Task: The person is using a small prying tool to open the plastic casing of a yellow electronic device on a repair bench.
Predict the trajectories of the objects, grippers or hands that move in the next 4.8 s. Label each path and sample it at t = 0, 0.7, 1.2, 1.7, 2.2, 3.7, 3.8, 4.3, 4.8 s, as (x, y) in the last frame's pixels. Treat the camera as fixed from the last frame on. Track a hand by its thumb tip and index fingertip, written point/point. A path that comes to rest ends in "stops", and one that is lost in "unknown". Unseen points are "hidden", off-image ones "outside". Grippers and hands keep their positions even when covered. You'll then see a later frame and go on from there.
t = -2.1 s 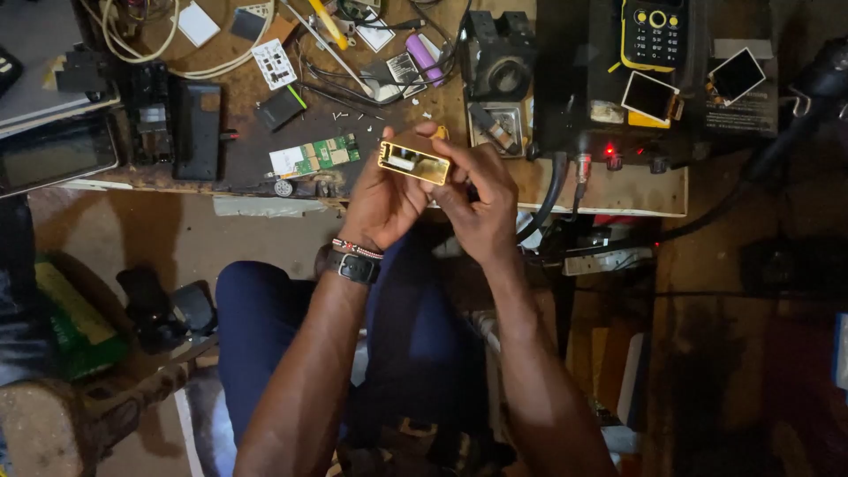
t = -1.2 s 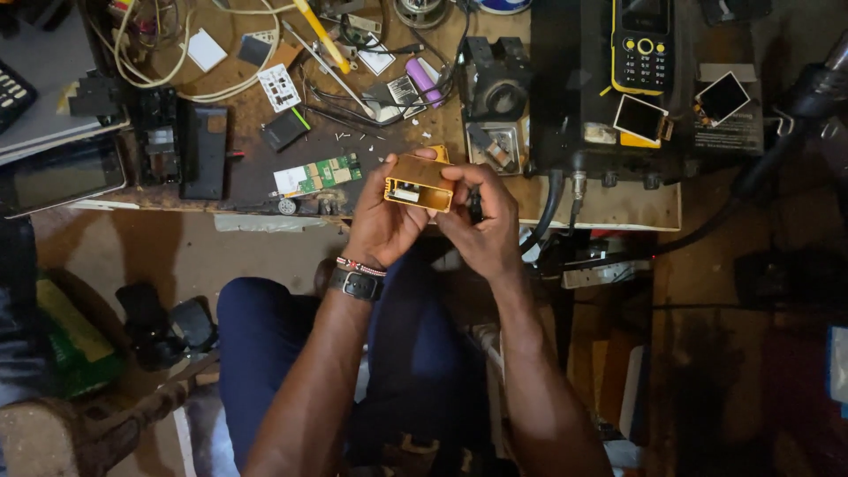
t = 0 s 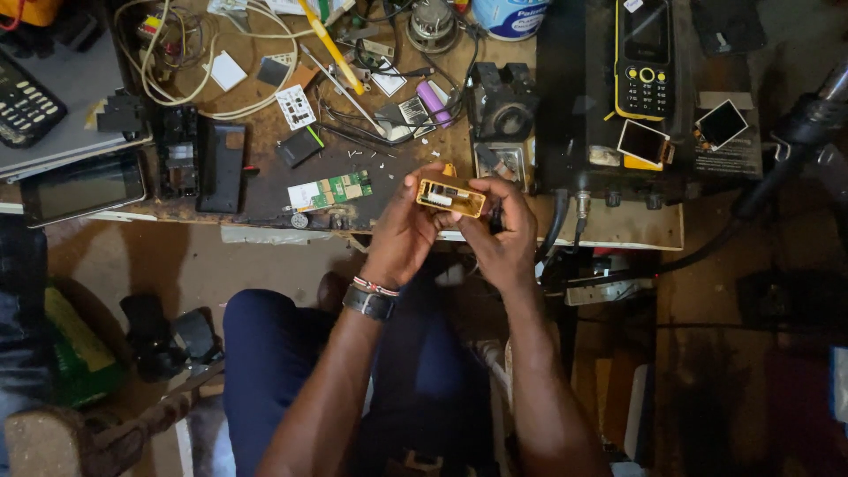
yellow rectangular device casing: (450, 195) (393, 174) (411, 170) (418, 170) (412, 163) (422, 167) stops
small black-handled screwdriver: (496, 217) (493, 207) (460, 200) (466, 204) (456, 202) (466, 219) (466, 220) (459, 211) (458, 220)
left hand: (410, 180)/(440, 165) (350, 160)/(410, 153) (375, 150)/(417, 136) (381, 138)/(416, 135) (372, 133)/(416, 126) (388, 138)/(420, 131) (392, 137)/(420, 131) (396, 137)/(423, 133) (400, 137)/(421, 134)
right hand: (463, 210)/(481, 181) (482, 201)/(478, 200) (475, 206)/(454, 189) (466, 215)/(458, 200) (462, 212)/(451, 220) (469, 206)/(460, 207) (463, 211)/(456, 210) (459, 220)/(457, 217) (456, 205)/(460, 202)

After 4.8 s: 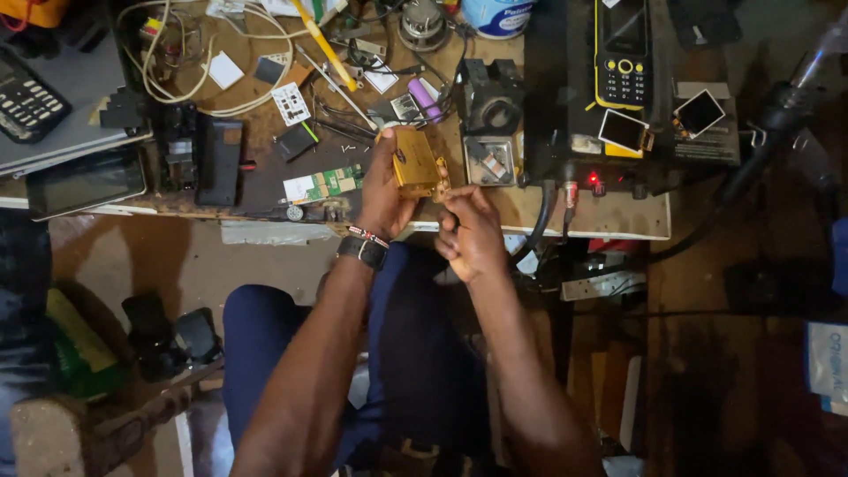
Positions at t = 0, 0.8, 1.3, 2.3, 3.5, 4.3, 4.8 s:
small black-handled screwdriver: (449, 212) (445, 205) (446, 207) (444, 196) stops
left hand: (391, 132)/(412, 129) (394, 133)/(414, 128) (388, 134)/(411, 127) (383, 131)/(409, 125) (375, 129)/(402, 124) (366, 129)/(397, 125) (367, 129)/(397, 124)
right hand: (446, 197)/(450, 194) (443, 207)/(444, 206) (447, 199)/(443, 202) (453, 200)/(443, 204) (452, 206)/(447, 198) (447, 207)/(453, 197) (464, 200)/(448, 207)

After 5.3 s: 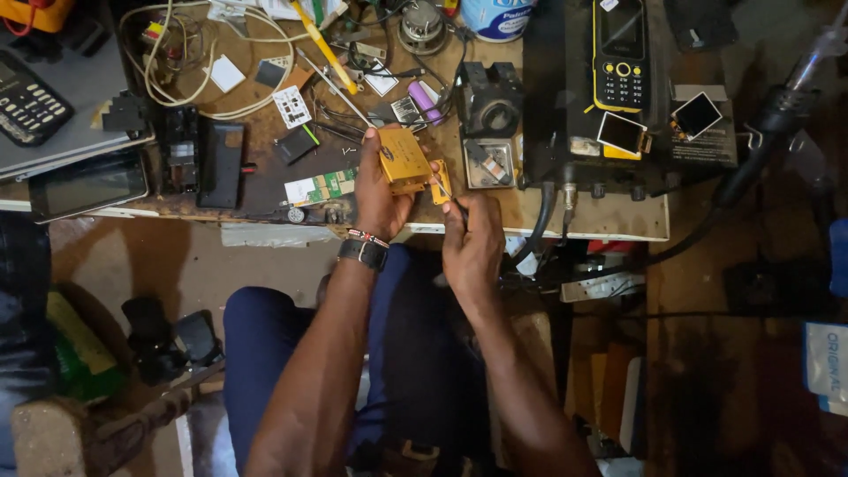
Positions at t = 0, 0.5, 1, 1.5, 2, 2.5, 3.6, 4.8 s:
small black-handled screwdriver: (449, 196) (448, 192) (449, 199) (453, 215) (445, 200) (454, 220) (445, 200) (455, 213)
right hand: (451, 203)/(455, 203) (457, 202)/(449, 216) (446, 206)/(454, 199) (450, 214)/(446, 203) (446, 220)/(442, 207) (449, 206)/(438, 208) (449, 210)/(440, 203) (448, 200)/(441, 204)

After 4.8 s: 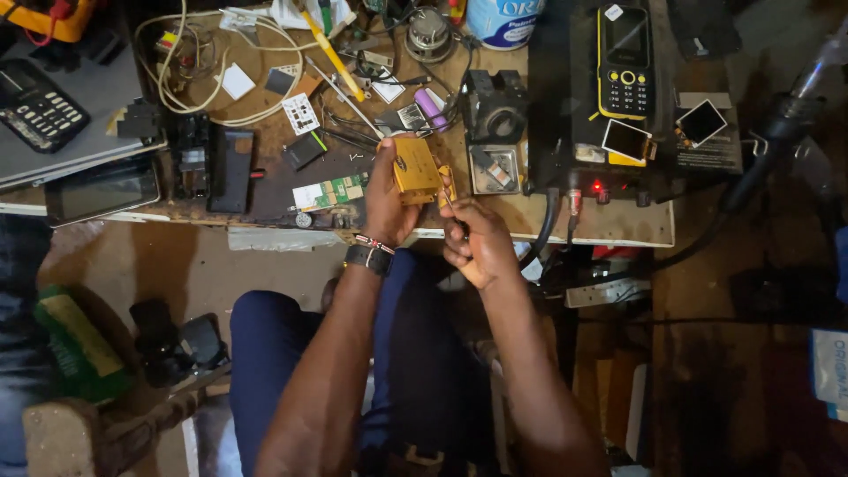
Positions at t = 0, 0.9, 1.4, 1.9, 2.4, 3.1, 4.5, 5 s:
small black-handled screwdriver: (458, 219) (452, 207) (459, 224) (450, 204) (450, 205) (458, 220) (450, 206) (449, 203)

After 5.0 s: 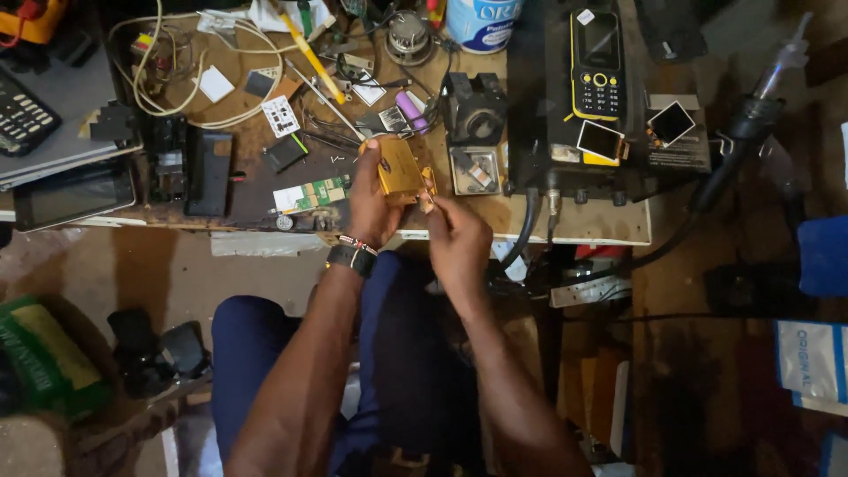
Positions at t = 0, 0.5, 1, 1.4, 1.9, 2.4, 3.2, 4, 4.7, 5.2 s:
small black-handled screwdriver: (433, 204) (431, 205) (445, 225) (434, 208) (447, 203) (449, 198) (440, 198) (435, 197) (434, 200) (442, 223)

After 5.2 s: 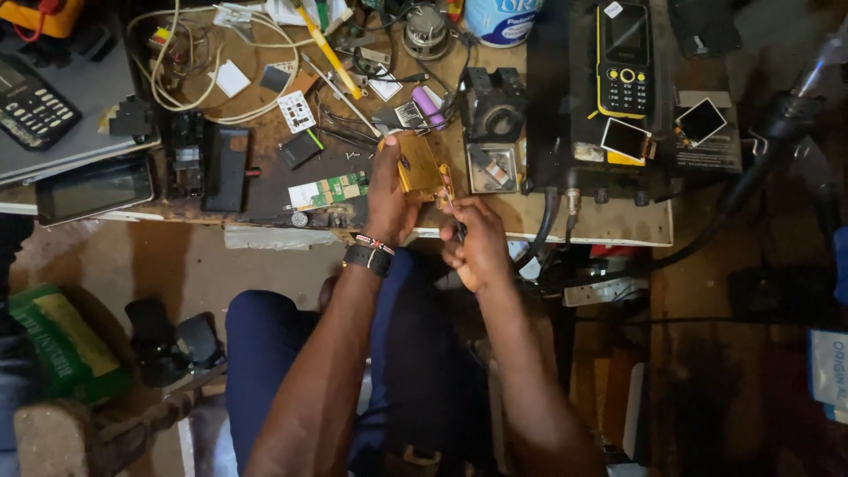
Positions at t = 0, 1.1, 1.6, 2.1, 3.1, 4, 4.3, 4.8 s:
small black-handled screwdriver: (457, 223) (449, 215) (453, 205) (450, 203) (450, 204) (452, 185) (464, 191) (464, 185)
left hand: (392, 139)/(411, 132) (396, 141)/(413, 133) (395, 143)/(412, 134) (393, 143)/(410, 136) (392, 144)/(411, 136) (394, 142)/(414, 133) (400, 148)/(417, 136) (376, 146)/(392, 128)
right hand: (455, 209)/(449, 206) (453, 213)/(440, 209) (453, 210)/(447, 210) (451, 212)/(438, 214) (450, 222)/(450, 224) (446, 196)/(454, 191) (448, 202)/(454, 203) (448, 199)/(453, 192)

